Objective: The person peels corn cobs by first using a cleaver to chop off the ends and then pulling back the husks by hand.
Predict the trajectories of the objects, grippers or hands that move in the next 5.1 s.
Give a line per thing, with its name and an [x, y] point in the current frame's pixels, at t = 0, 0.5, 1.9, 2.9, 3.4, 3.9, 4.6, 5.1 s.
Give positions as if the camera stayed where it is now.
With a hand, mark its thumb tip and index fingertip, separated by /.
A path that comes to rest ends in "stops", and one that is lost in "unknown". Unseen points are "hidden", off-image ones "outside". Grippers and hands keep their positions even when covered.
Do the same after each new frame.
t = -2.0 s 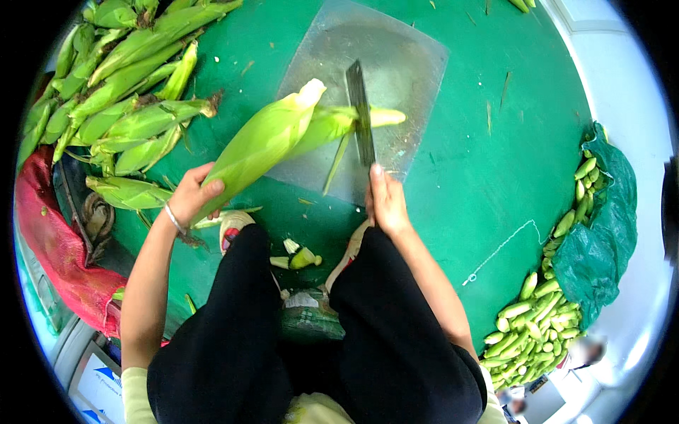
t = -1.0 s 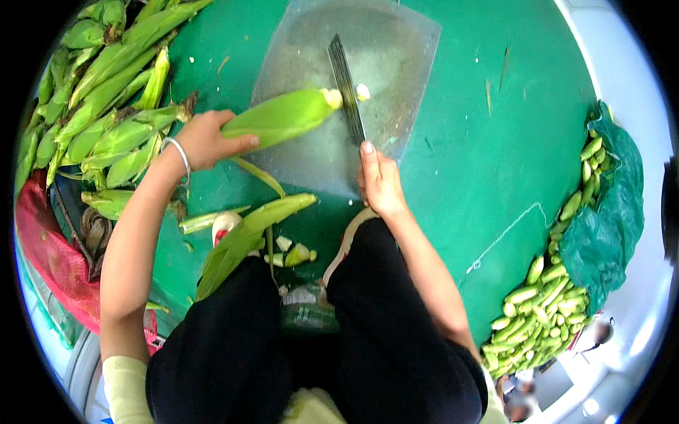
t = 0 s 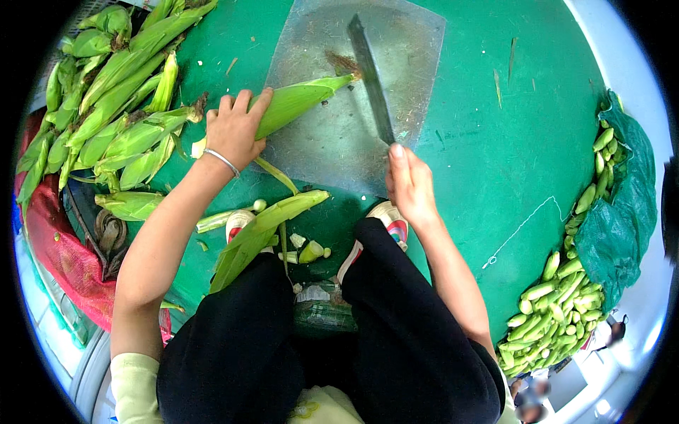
cleaver with patterned blade: [371, 79] [345, 78] [358, 156] [362, 94] [329, 91] [318, 103] [423, 87] [395, 95]
green ear of corn: [281, 108] [282, 107] outside hidden hidden hidden hidden hidden
green ear of corn: [141, 136] [141, 136] [152, 133] [268, 110] [254, 123] [230, 147] [211, 76] [320, 106]
left hand: [256, 142]/[270, 88] [260, 136]/[279, 84] [137, 163]/[135, 125] [219, 134]/[221, 116] [193, 131]/[213, 121] [179, 184]/[189, 138] [247, 22]/[247, 29] [288, 142]/[290, 88]
right hand: [394, 148]/[390, 169] [381, 132]/[379, 159] [394, 221]/[397, 230] [385, 159]/[387, 182] [371, 140]/[353, 150] [349, 151]/[350, 183] [442, 174]/[428, 205] [406, 156]/[401, 179]

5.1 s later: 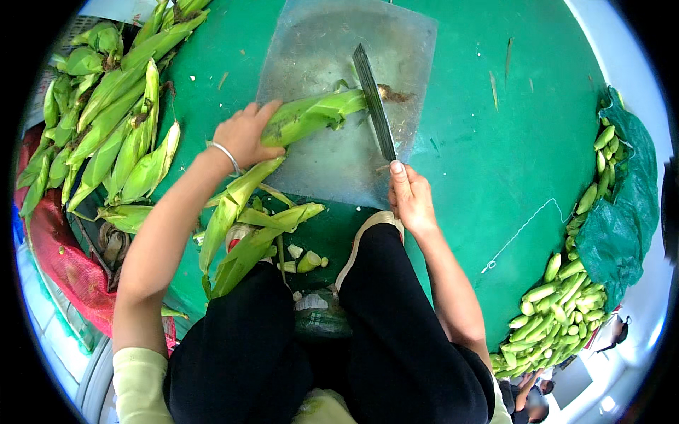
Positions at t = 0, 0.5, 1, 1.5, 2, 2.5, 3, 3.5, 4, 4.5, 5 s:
cleaver with patterned blade: [375, 103] [365, 92] [333, 104] [295, 144] [271, 149] stops
green ear of corn: [302, 119] [291, 117] [277, 163] [246, 176] [257, 163] [275, 169] [252, 163] [249, 152] [224, 140] [265, 179] [247, 189]
left hand: [277, 154]/[275, 101] [282, 146]/[279, 103] [257, 143]/[295, 166] [248, 211]/[239, 172] [267, 222]/[237, 169] [241, 113]/[253, 108] [174, 107]/[202, 95] [186, 110]/[196, 120] [228, 147]/[196, 109] [286, 195]/[253, 150] [235, 192]/[203, 198]
right hand: [393, 162]/[390, 185] [386, 135]/[382, 167] [368, 157]/[378, 174] [298, 174]/[332, 156] [287, 166]/[309, 135] [262, 207]/[281, 155] [287, 169]/[259, 194] [294, 158]/[290, 174] [281, 156]/[290, 131] [255, 182]/[293, 209] [250, 203]/[265, 221]

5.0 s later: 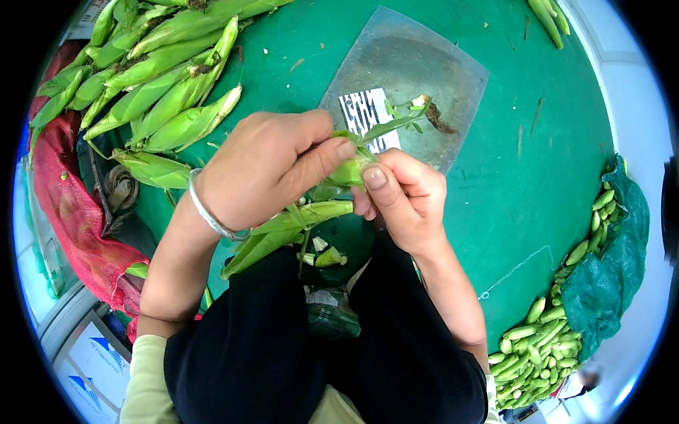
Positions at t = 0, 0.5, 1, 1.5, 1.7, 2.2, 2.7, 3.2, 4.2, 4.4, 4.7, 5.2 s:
cleaver with patterned blade: [367, 117] [367, 117] [367, 117] [367, 117] [367, 117] [402, 141] [425, 102] [428, 134] [436, 186] [451, 148] [546, 172] [409, 158]
green ear of corn: [348, 161] [393, 189] [485, 65] outside outside outside hidden hidden hidden hidden hidden hidden
green ear of corn: [191, 125] [191, 125] [202, 121] [205, 151] [274, 144] [241, 113] [338, 133] [331, 137] [318, 111] [339, 136] [329, 136] [307, 125]
left hand: [350, 157]/[305, 154] [402, 197]/[395, 219] [173, 151]/[172, 122] [174, 180]/[169, 150] [232, 176]/[226, 135] [197, 176]/[184, 141] [281, 170]/[279, 123] [275, 160]/[267, 125] [243, 136]/[255, 91] [272, 158]/[283, 116] [266, 154]/[275, 114] [237, 123]/[264, 85]
right hand: [362, 171]/[360, 192] [453, 199]/[442, 219] [564, 50]/[549, 57] [461, 75]/[460, 65] [389, 215]/[409, 202] [416, 218]/[429, 201] [416, 172]/[417, 194] [424, 181]/[415, 204] [407, 257]/[403, 264] [424, 199]/[416, 220] [516, 228]/[467, 230] [396, 206]/[387, 233]

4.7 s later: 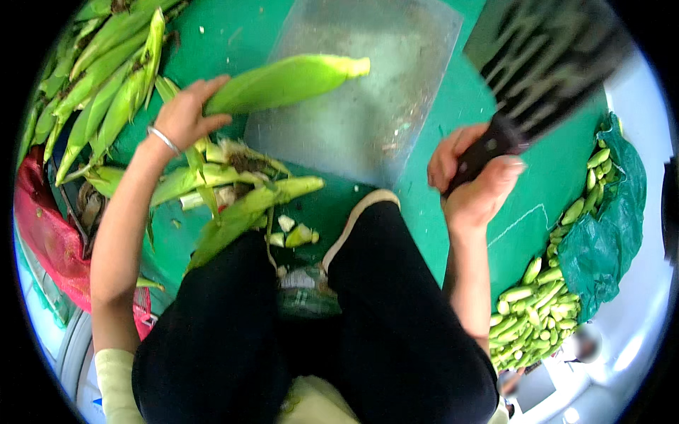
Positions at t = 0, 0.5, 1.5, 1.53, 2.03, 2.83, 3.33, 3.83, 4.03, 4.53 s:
cleaver with patterned blade: [541, 64] [345, 84] [374, 67] [380, 66] [375, 51] [352, 50] [333, 65] [331, 56] [380, 49] [268, 169]
green ear of corn: [278, 84] [252, 81] [302, 76] [304, 78] [270, 99] [252, 129] [251, 124] [243, 122] [234, 133] [241, 81]
left hand: [220, 120]/[224, 77] [186, 96]/[207, 51] [274, 104]/[286, 54] [273, 104]/[286, 54] [272, 103]/[284, 72] [233, 124]/[255, 103] [244, 127]/[258, 100] [234, 104]/[251, 110] [208, 151]/[238, 110] [230, 143]/[219, 66]
right hand: [512, 156]/[450, 164] [369, 150]/[364, 182] [393, 139]/[390, 167] [397, 138]/[391, 167] [394, 117]/[386, 152] [383, 120]/[374, 155] [357, 124]/[355, 156] [356, 118]/[359, 151] [401, 130]/[399, 160] [323, 201]/[350, 192]

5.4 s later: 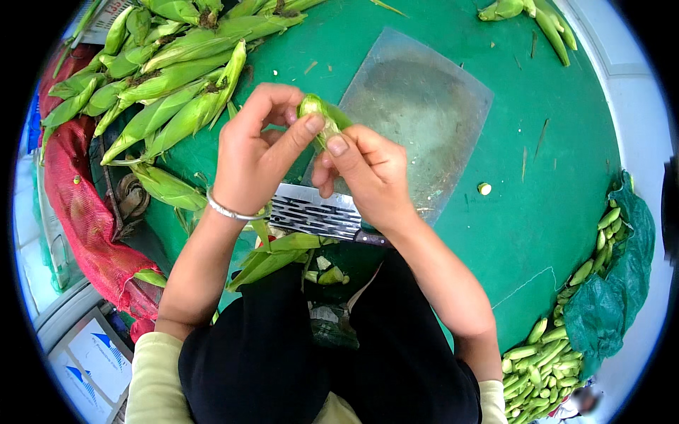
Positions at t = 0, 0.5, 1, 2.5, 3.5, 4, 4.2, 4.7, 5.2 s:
cleaver with patterned blade: [315, 212] [315, 212] [315, 212] [315, 212] [416, 125] [404, 117] [390, 117] [371, 200] [456, 170]
green ear of corn: [324, 119] [385, 129] [409, 183] [448, 19] stops
green ear of corn: [191, 117] [191, 117] [191, 117] [213, 114] [336, 128] [329, 128] [310, 155] [265, 131] [376, 129]
left hand: [317, 127]/[304, 110] [361, 120]/[363, 112] [388, 182]/[391, 160] [187, 157]/[172, 135] [282, 163]/[276, 127] [281, 158]/[276, 131] [268, 157]/[275, 182] [203, 177]/[197, 133] [368, 170]/[371, 120]
right hand: [334, 144]/[327, 164] [386, 157]/[404, 163] [444, 162]/[434, 169] [398, 217]/[399, 197] [425, 186]/[429, 203] [410, 165]/[409, 177] [403, 168]/[405, 189] [397, 276]/[394, 291] [446, 234]/[435, 252]

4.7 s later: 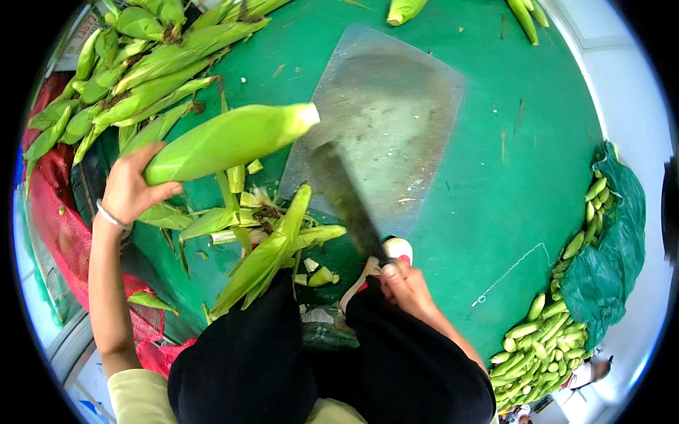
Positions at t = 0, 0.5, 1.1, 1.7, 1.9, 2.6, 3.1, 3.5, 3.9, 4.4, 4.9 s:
cleaver with patterned blade: [345, 196] [429, 156] [438, 109] [444, 102] [387, 131] [375, 140] [394, 176] [395, 158] [412, 146] [406, 154] [366, 205]
green ear of corn: [228, 141] [345, 123] [326, 145] [289, 158] [327, 54] outside outside hidden hidden hidden hidden
green ear of corn: hidden hidden hidden [169, 6] [169, 6] [152, 15] [170, 89] [244, 114] [335, 156] [331, 161] [261, 141]
green ear of corn: hidden hidden hidden [206, 48] [206, 48] [206, 48] [216, 67] [276, 102] stops
left hand: [177, 194]/[166, 151] [342, 166]/[340, 115] [298, 166]/[339, 121] [273, 134]/[300, 143] [322, 27]/[332, 40] [160, 47]/[141, 46] [149, 149]/[173, 156] [212, 203]/[209, 193] [285, 155]/[271, 181] [273, 157]/[264, 176] [170, 186]/[177, 175]
right hand: [383, 270]/[383, 285] [429, 221]/[419, 241] [419, 163]/[412, 178] [430, 168]/[424, 186] [394, 196]/[400, 208] [401, 213]/[401, 232] [407, 241]/[404, 256] [412, 243]/[415, 246] [412, 198]/[415, 209] [403, 195]/[399, 204] [404, 266]/[403, 274]

